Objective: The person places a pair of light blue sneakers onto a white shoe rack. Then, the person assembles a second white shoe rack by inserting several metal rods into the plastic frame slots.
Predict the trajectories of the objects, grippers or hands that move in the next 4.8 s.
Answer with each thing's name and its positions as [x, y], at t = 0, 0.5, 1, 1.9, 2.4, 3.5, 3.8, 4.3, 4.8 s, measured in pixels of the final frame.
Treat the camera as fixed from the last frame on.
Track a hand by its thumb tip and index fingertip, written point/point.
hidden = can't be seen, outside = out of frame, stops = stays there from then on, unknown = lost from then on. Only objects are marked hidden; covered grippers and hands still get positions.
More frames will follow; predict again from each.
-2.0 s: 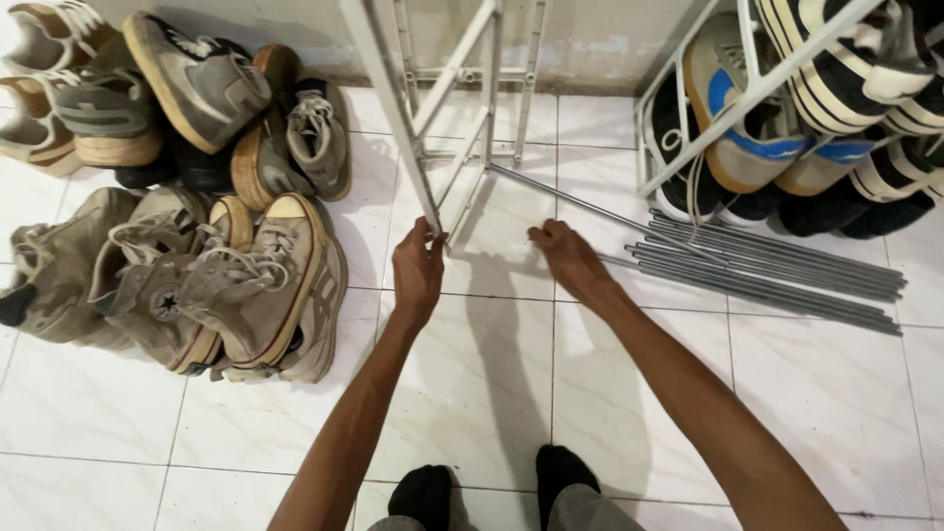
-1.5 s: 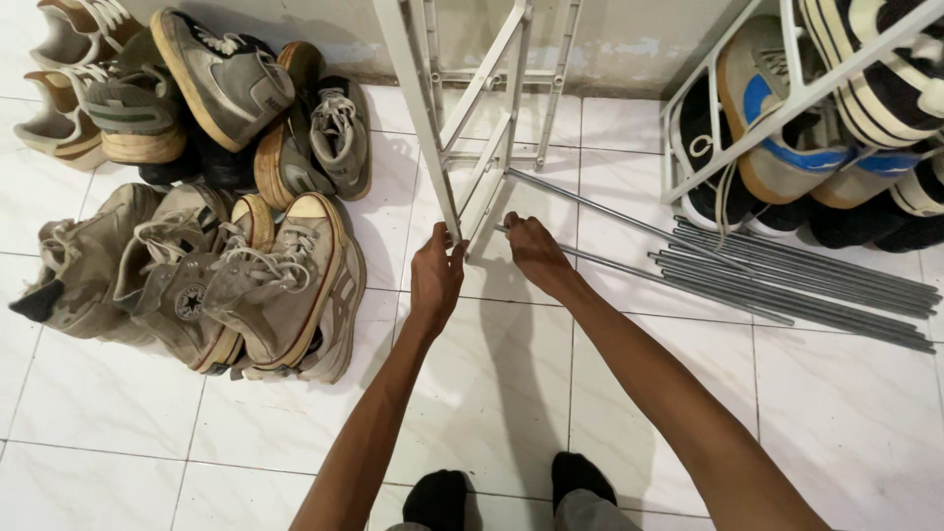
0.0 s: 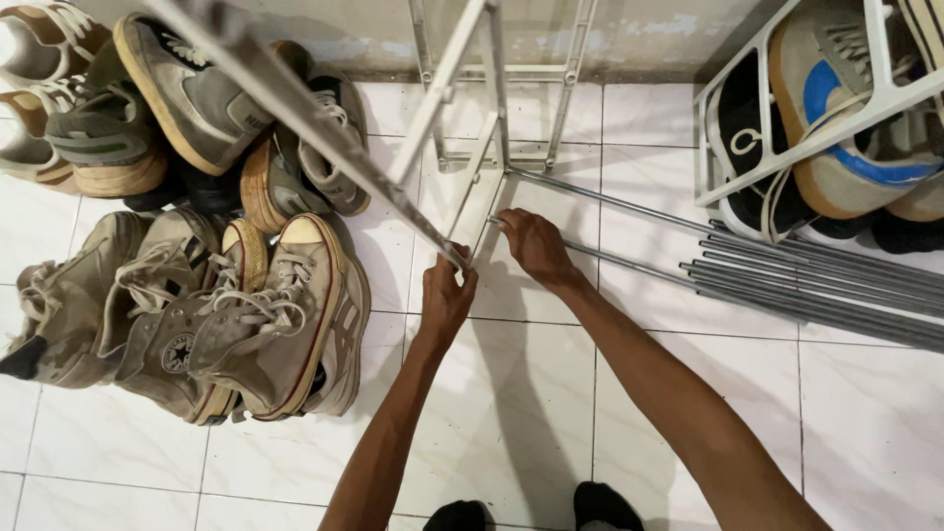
white plastic rack side frame: [431, 106] [403, 98] [403, 98] [338, 103] [310, 109] [345, 103] [343, 107] [336, 105] [345, 128]
gray metal rod: [643, 268] [636, 258] [639, 266] [639, 273] [632, 266] [633, 264] [632, 252] [632, 254] [612, 264]
left hand: [471, 266]/[462, 250] [464, 263]/[455, 250] [460, 265]/[448, 261] [471, 256]/[468, 219] [467, 261]/[468, 217] [474, 242]/[467, 204] [474, 243]/[462, 205] [476, 247]/[467, 209] [477, 261]/[460, 224]
right hand: [500, 222]/[500, 218] [490, 218]/[494, 221] [496, 227]/[502, 219] [493, 224]/[495, 223] [495, 221]/[495, 216] [489, 215]/[492, 219] [482, 218]/[485, 219] [490, 227]/[489, 215] [526, 248]/[529, 249]

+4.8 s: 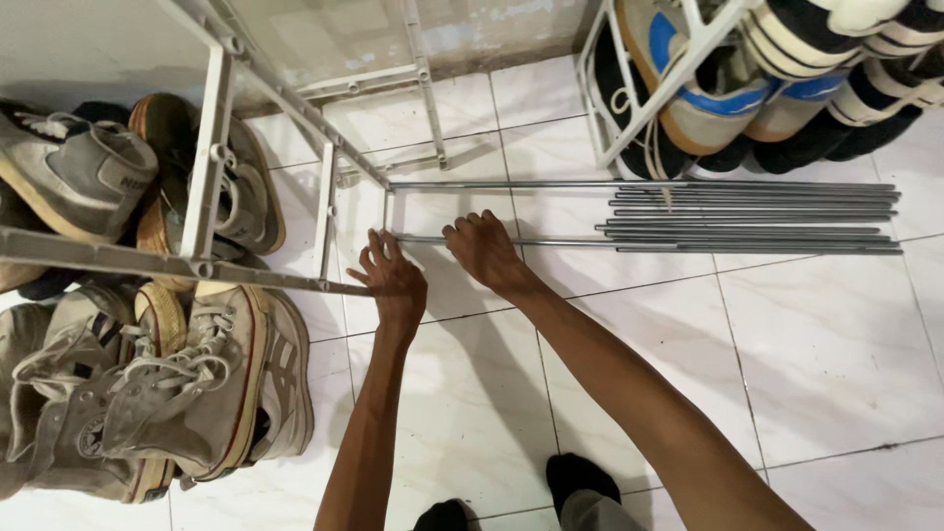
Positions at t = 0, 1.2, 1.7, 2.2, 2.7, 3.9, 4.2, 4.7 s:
white plastic rack side frame: [221, 159] [189, 225] [198, 232] [198, 232] [198, 232] [280, 221] [281, 219] [279, 210]
gray metal rod: [538, 242] [484, 257] [482, 259] [476, 260] [487, 252] [510, 230] stops
gray metal rod: hidden [765, 249] [765, 249] [758, 253] [715, 261] [478, 326] [487, 314] [486, 304]
left hand: [409, 267]/[383, 234] [378, 296]/[344, 267] [457, 275]/[451, 244] [504, 275]/[505, 247] [478, 276]/[474, 246] [354, 336]/[341, 321] [354, 326]/[346, 320] [356, 321]/[350, 314]
right hand: [454, 243]/[457, 244] [492, 234]/[507, 194] [633, 257]/[630, 244] [635, 266]/[628, 258] [588, 263]/[571, 252] [379, 320]/[369, 320] [377, 317]/[379, 320] [385, 311]/[383, 311]

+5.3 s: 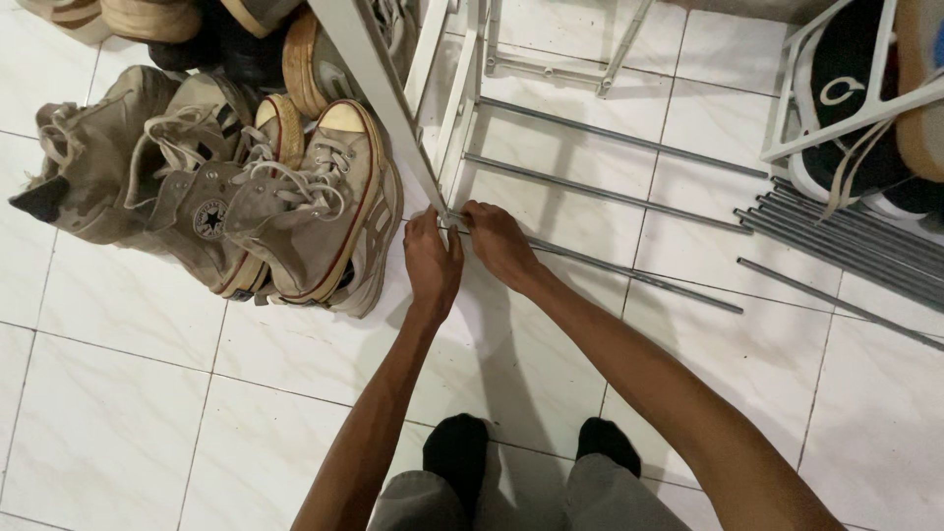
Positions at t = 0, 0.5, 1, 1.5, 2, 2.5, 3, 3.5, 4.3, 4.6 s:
white plastic rack side frame: [420, 62] [435, 55] [410, 53] [402, 48] [431, 31] [428, 32] [422, 32] [386, 24] outside outside
gray metal rod: [602, 265] [619, 225] [615, 243] [615, 253] [611, 237] [610, 235] [601, 245] [577, 243] stops
left hand: [453, 228]/[436, 204] [458, 226]/[440, 204] [460, 232]/[447, 209] [456, 222]/[438, 204] [458, 198]/[448, 201] [457, 198]/[447, 197] [451, 198]/[441, 199] [433, 201]/[430, 203] [580, 232]/[583, 185] [554, 187]/[562, 179]
right hand: [473, 224]/[463, 218] [476, 220]/[472, 216] [468, 212]/[473, 224] [461, 211]/[475, 219] [487, 211]/[487, 207] [480, 207]/[484, 212] [476, 206]/[475, 214] [496, 182]/[504, 187] [612, 127]/[628, 129] [603, 86]/[627, 68]

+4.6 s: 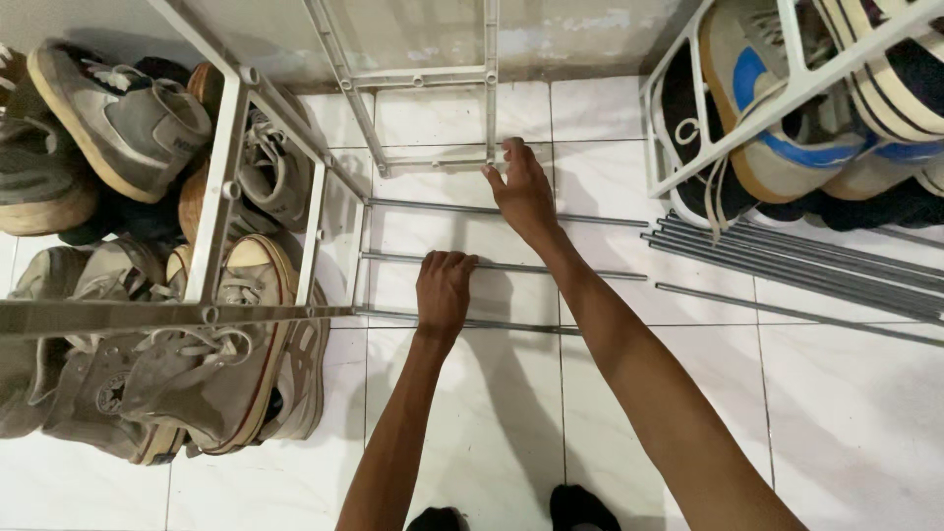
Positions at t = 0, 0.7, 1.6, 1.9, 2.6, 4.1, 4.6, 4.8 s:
white plastic rack side frame: [417, 77] [427, 53] [538, 72] [634, 115] [737, 161] [774, 176] stops
gray metal rod: [504, 267] [474, 226] [468, 249] stops
gray metal rod: [501, 324] [501, 324] [501, 324] [501, 324] [483, 307] stops
left hand: [467, 267]/[472, 258] [440, 238]/[446, 231] [469, 264]/[474, 243] [509, 272]/[514, 250] [569, 302]/[575, 282] [599, 291]/[604, 284] stops
right hand: [487, 170]/[504, 150] [492, 147]/[501, 145] [577, 182]/[584, 185] [613, 230]/[622, 233] [659, 281]/[676, 269] [646, 290]/[649, 270] [642, 295]/[642, 272] [640, 294]/[641, 274]

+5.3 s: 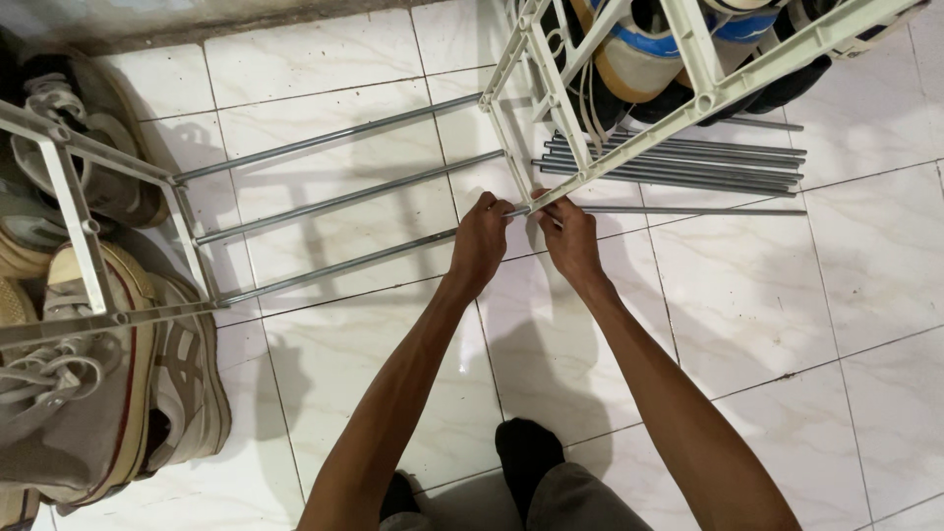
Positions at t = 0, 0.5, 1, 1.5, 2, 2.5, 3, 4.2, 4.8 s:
white plastic rack side frame: [631, 71] [639, 68] [644, 57] [655, 40] [656, 31] [653, 31] [656, 34] [650, 37] [663, 31]
left hand: [506, 217]/[509, 213] [508, 217]/[509, 213] [471, 179]/[472, 164] [451, 181]/[465, 159] [448, 174]/[463, 150] [448, 171]/[464, 150] [451, 172]/[465, 153] [452, 172]/[468, 151] [442, 112]/[444, 83]
right hand: [538, 215]/[536, 195] [532, 219]/[540, 191] [491, 216]/[496, 210] [520, 151]/[517, 160] [520, 169]/[523, 128] [514, 182]/[514, 129] [513, 207]/[513, 160] [506, 208]/[513, 146] [502, 149]/[518, 110]

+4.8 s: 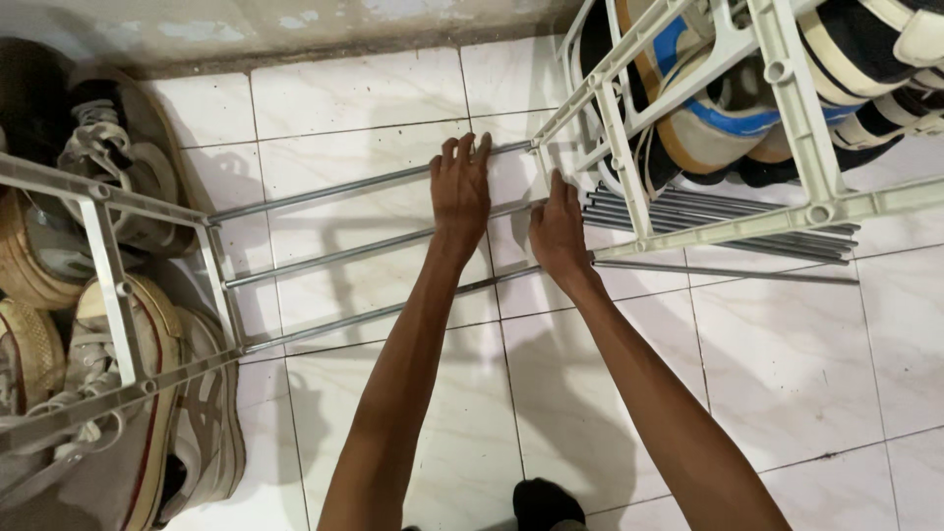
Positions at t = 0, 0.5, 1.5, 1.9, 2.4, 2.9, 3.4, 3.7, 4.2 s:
white plastic rack side frame: [723, 106] [713, 114] [694, 122] [707, 114] [719, 109] [703, 112] [691, 109] [682, 110] [694, 113]
left hand: [480, 168]/[486, 140] [471, 161]/[480, 141] [487, 158]/[492, 137] [512, 218]/[518, 203] [505, 215]/[520, 198] [507, 213]/[519, 196] [510, 211]/[518, 197] [511, 211]/[519, 197] [470, 156]/[476, 143]
right hand: [538, 206]/[558, 168] [546, 191]/[549, 147] [544, 199]/[545, 150] [549, 196]/[550, 155] [551, 188]/[549, 149] [547, 231]/[571, 172] [544, 233]/[559, 185] [538, 225]/[557, 184] [517, 178]/[543, 142]

